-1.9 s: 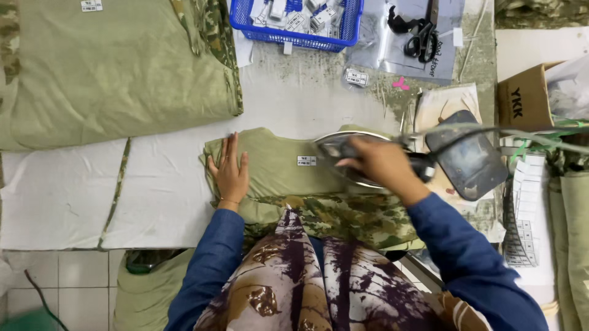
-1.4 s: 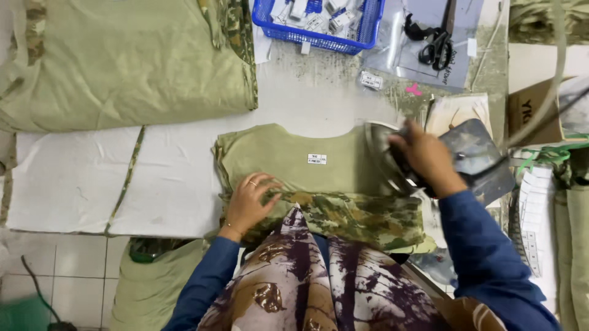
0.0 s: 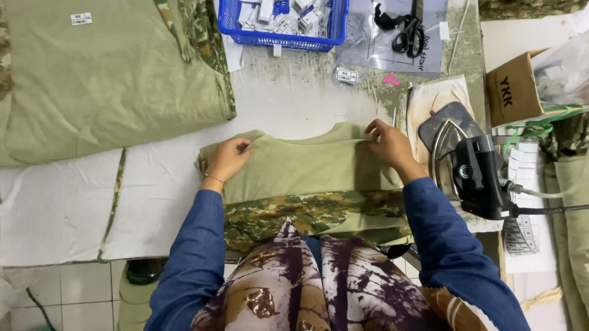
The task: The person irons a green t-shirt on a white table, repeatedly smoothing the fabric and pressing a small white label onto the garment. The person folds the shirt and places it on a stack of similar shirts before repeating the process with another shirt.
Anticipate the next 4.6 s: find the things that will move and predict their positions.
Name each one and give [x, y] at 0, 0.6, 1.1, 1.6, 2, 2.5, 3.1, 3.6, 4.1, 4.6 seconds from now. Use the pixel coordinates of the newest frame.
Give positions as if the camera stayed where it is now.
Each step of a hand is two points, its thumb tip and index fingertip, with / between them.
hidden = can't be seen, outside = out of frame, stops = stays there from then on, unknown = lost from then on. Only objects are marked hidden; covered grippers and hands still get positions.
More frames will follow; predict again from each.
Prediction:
black steam iron: [471, 170] [471, 170] [471, 170] [471, 170] [471, 170] [471, 170] [470, 167] [353, 154] [396, 153] [466, 165]
small white label: hidden hidden hidden [345, 73] [310, 163] [303, 161] stops
left hand: [251, 152]/[251, 143] [258, 143]/[254, 145] [247, 138]/[236, 136] [274, 163]/[266, 140] [264, 152]/[248, 133] [293, 167]/[260, 137] [245, 155]/[229, 138] [235, 155]/[222, 140] [257, 180]/[251, 170] [302, 221]/[300, 214]
right hand: [370, 147]/[369, 133] [355, 135]/[358, 131] [357, 122]/[367, 114] [351, 74]/[351, 72] [317, 168]/[314, 157] [314, 162]/[325, 158] [467, 138]/[485, 130] [320, 162]/[325, 147] [378, 136]/[388, 126] [379, 196]/[387, 174]

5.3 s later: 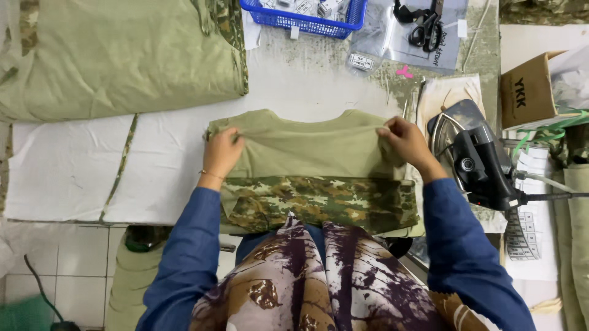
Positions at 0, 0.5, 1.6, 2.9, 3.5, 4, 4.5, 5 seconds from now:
black steam iron: [472, 163] [472, 163] [472, 163] [472, 163] [469, 156] [341, 142] [417, 143] [471, 164]
small white label: hidden hidden [361, 56] [308, 145] stops
left hand: [246, 141]/[243, 135] [254, 116]/[241, 115] [274, 140]/[264, 118] [299, 146]/[263, 118] [249, 130]/[237, 112] [237, 131]/[228, 115] [294, 200]/[290, 194] [300, 199]/[297, 196]
right hand: [377, 134]/[382, 130] [371, 118]/[373, 112] [363, 60]/[369, 54] [319, 148]/[334, 144] [468, 120]/[488, 119] [305, 153]/[307, 135] [398, 116]/[416, 111] [327, 205]/[330, 186]

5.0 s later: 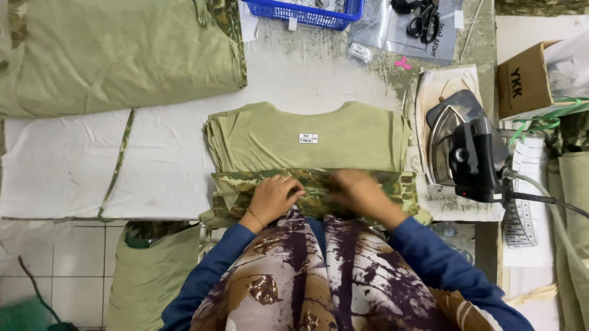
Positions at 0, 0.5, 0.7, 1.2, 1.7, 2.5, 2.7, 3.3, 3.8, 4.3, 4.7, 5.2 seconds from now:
green t-shirt with camouflage sleeves: hidden hidden hidden [313, 162] [307, 150] stops
small white label: hidden hidden hidden hidden hidden hidden hidden hidden [358, 53] [351, 58] [313, 142] [309, 137]
left hand: [302, 193]/[299, 191] [310, 198]/[304, 196] [310, 189]/[302, 187] [260, 151]/[255, 144] [255, 113]/[252, 116] [300, 151]/[305, 128] [267, 127]/[256, 105] [271, 125]/[260, 103] [356, 191]/[358, 164] [344, 174]/[346, 160] [268, 130]/[254, 110] [301, 139]/[271, 113]
right hand: [328, 199]/[332, 180] [326, 190]/[332, 192] [320, 202]/[327, 194] [375, 158]/[367, 144] [368, 127]/[374, 119] [326, 161]/[326, 131] [359, 83]/[374, 69] [361, 60]/[364, 56] [363, 56]/[359, 52] [348, 65]/[348, 54] [323, 148]/[323, 136] [317, 139]/[332, 138]

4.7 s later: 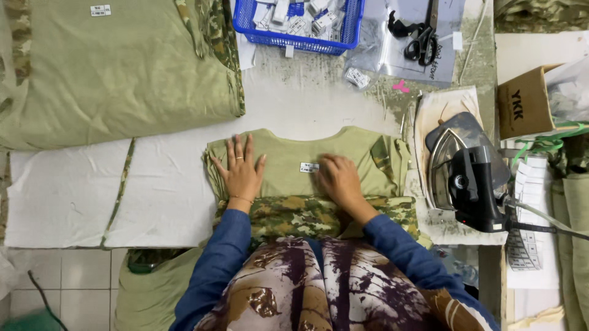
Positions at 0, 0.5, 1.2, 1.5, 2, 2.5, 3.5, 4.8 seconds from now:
black steam iron: [468, 180] [468, 180] [468, 180] [468, 180] [395, 163] [366, 161] [474, 167] [474, 167]
green t-shirt with camouflage sleeves: hidden hidden hidden hidden hidden hidden [325, 207] [305, 169]
left hand: [265, 157]/[250, 137] [297, 165]/[267, 139] [296, 168]/[268, 139] [287, 161]/[266, 137] [251, 152]/[241, 133] [260, 173]/[250, 158] [315, 222]/[311, 209] [251, 135]/[238, 128]
right hand: [319, 173]/[319, 161] [314, 164]/[329, 161] [317, 165]/[330, 162] [354, 154]/[368, 145] [373, 157]/[384, 141] [334, 156]/[346, 135] [343, 199]/[342, 205] [368, 130]/[376, 119]

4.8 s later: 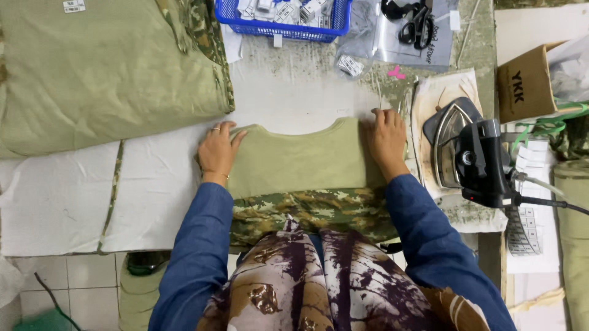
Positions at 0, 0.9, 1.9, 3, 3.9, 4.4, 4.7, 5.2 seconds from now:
black steam iron: [474, 156] [474, 156] [474, 156] [436, 156] [471, 154] [475, 158] stops
small white label: hidden [366, 65] [306, 159] stops
left hand: [246, 133]/[233, 127] [270, 155]/[262, 130] [294, 165]/[262, 133] [251, 147]/[236, 128] [230, 147]/[227, 130] [307, 211]/[303, 209] [302, 217]/[297, 207] [258, 212]/[266, 206]
right hand: [367, 124]/[375, 112] [359, 68]/[363, 59] [315, 162]/[330, 156] [423, 134]/[436, 121] [469, 120]/[495, 126] [321, 212]/[325, 215] [327, 207]/[330, 203] [352, 207]/[346, 202]

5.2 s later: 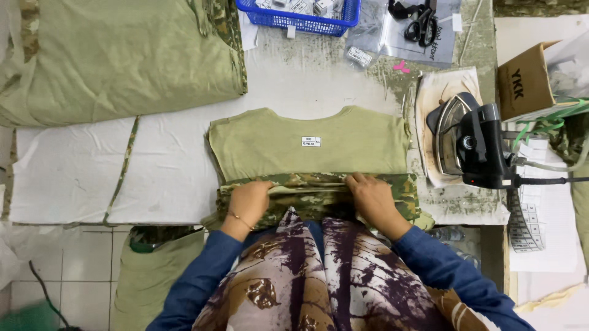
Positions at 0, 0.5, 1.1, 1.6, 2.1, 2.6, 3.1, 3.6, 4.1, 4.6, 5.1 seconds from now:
green t-shirt with camouflage sleeves: [311, 189] [315, 159] [310, 151] stops
left hand: [264, 193]/[271, 188] [250, 143]/[246, 142] [260, 121]/[250, 119] [285, 148]/[277, 126] [285, 148]/[277, 126] [285, 146]/[277, 125] [304, 140]/[297, 114] [279, 144]/[268, 124] [272, 138]/[262, 119] stops
right hand: [356, 190]/[351, 185] [381, 143]/[389, 137] [365, 117]/[372, 113] [334, 150]/[344, 126] [335, 147]/[344, 126] [340, 146]/[345, 127] [339, 147]/[349, 124] [338, 148]/[349, 127] [344, 139]/[354, 120] [351, 134]/[364, 115] [366, 58]/[371, 50]

